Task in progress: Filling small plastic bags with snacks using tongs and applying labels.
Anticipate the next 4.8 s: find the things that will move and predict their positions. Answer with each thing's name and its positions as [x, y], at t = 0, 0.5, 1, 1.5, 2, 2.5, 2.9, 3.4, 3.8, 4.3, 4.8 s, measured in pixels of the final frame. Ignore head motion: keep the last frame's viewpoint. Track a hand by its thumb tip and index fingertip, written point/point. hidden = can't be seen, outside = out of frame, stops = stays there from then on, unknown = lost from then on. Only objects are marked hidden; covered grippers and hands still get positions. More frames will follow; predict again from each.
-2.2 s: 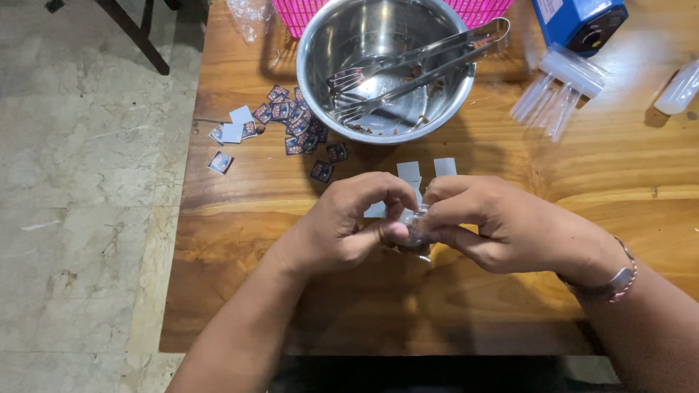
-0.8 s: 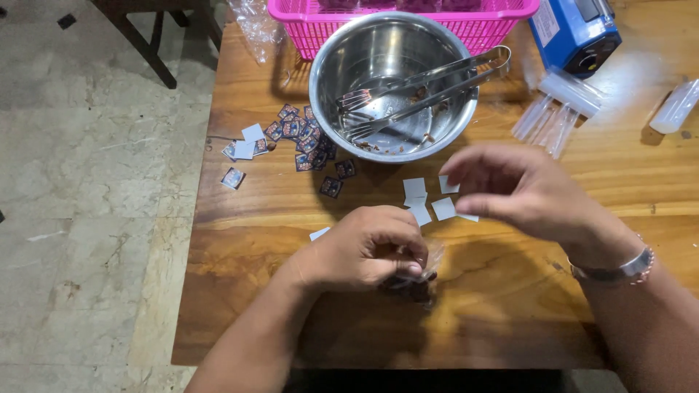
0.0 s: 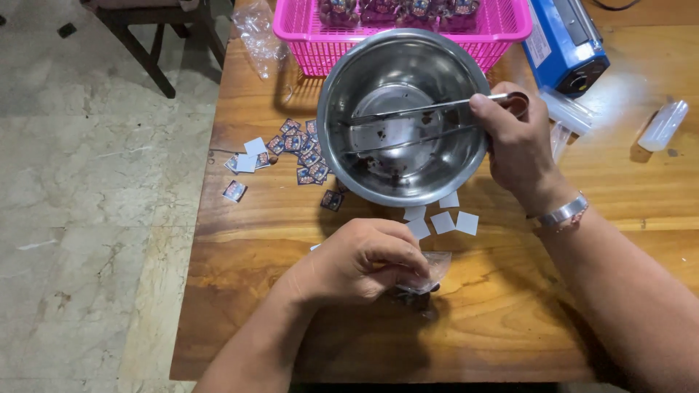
clear plastic bag of brown snacks: [421, 281] [419, 279] [413, 270] [409, 259] [413, 263] [411, 260] [414, 257] [417, 251] [421, 248] [421, 261] [410, 247]
stainless steel bowl: [404, 118] [411, 113] [411, 103] stops
metal tongs: [428, 121] [437, 119] [440, 107] stops
left hand: [427, 283]/[432, 279] [420, 276]/[422, 276] [413, 253]/[413, 256] [406, 230]/[404, 235] [414, 231]/[414, 231] [411, 235]/[408, 237] [423, 264]/[416, 241] [413, 248]/[417, 227] [419, 251]/[430, 221] [412, 233]/[403, 232] [414, 249]/[414, 199]
right hand: [472, 99]/[483, 116] [480, 99]/[488, 119] [482, 108]/[514, 103] [430, 283]/[414, 262] [424, 255]/[428, 268] [428, 271]/[426, 267] [434, 259]/[434, 270] [427, 262]/[426, 219] [416, 268]/[428, 253] [415, 279]/[423, 248] [416, 274]/[420, 251]

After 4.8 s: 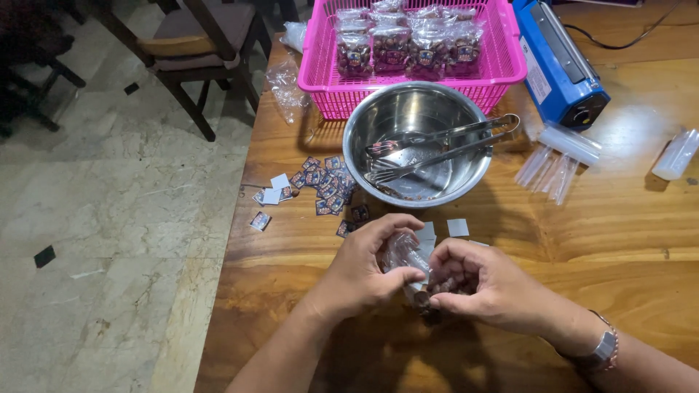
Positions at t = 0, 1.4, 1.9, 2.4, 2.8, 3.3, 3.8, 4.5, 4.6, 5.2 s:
clear plastic bag of brown snacks: [422, 275] [420, 277] [423, 261] [418, 271] [421, 285] [413, 303] [445, 264] [442, 283] [440, 292] [443, 306]
left hand: [424, 277]/[423, 229] [391, 221]/[392, 220] [380, 231]/[383, 218] [362, 214]/[376, 208] [399, 233]/[402, 243] [408, 249]/[417, 252] [451, 288]/[446, 249] [444, 275]/[441, 283] [436, 275]/[438, 279] [432, 267]/[442, 261]
right hand: [429, 303]/[432, 280] [442, 294]/[431, 277] [444, 284]/[433, 261] [439, 296]/[429, 273] [434, 306]/[423, 289] [418, 342]/[412, 315] [456, 249]/[450, 248] [447, 257]/[443, 263] [450, 261]/[442, 253] [456, 256]/[445, 247]

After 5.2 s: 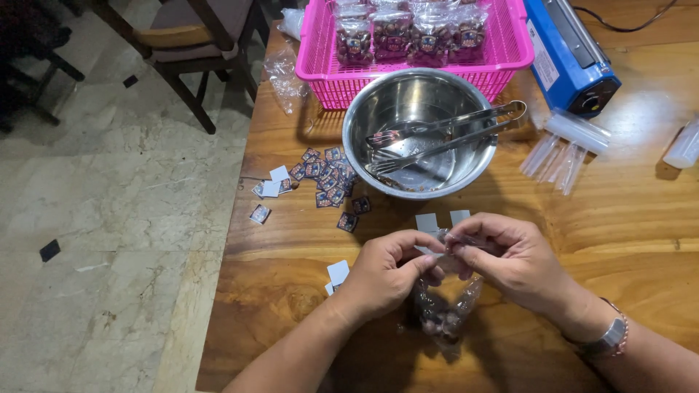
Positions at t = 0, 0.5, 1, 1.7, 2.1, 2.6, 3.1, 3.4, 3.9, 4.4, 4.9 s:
clear plastic bag of brown snacks: [444, 297] [440, 299] [440, 303] [431, 300] [436, 284] [438, 283] [437, 288] [435, 279] [439, 279] [436, 269] [436, 273]
left hand: [433, 258]/[443, 251] [435, 255]/[446, 252] [439, 259]/[447, 263] [431, 254]/[440, 253] [430, 248]/[437, 235] [421, 253]/[440, 245] [435, 256]/[438, 259] [432, 249]/[436, 253] [430, 247]/[438, 253] [419, 235]/[428, 232] [420, 238]/[427, 236]
right hand: [458, 247]/[447, 237] [463, 246]/[455, 237] [465, 241]/[457, 248] [456, 258]/[447, 211] [454, 249]/[450, 220] [463, 250]/[453, 261] [466, 245]/[450, 252] [483, 231]/[448, 204] [460, 229]/[454, 211] [448, 253]/[444, 219] [446, 238]/[444, 211]

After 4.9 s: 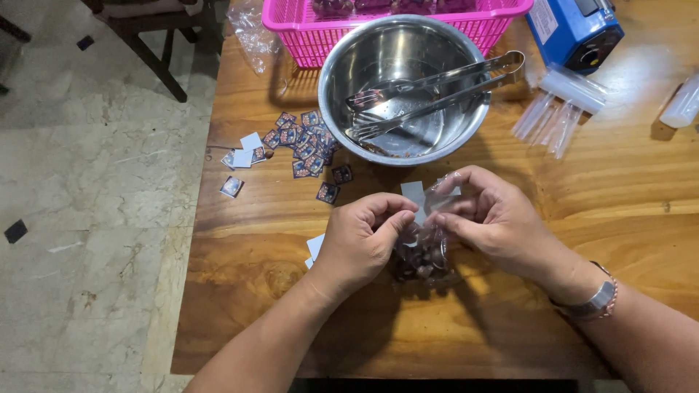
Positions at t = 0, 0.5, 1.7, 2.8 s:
right hand: [436, 211]/[434, 182] [435, 210]/[431, 199] [440, 235]/[417, 230] [435, 226]/[433, 216]

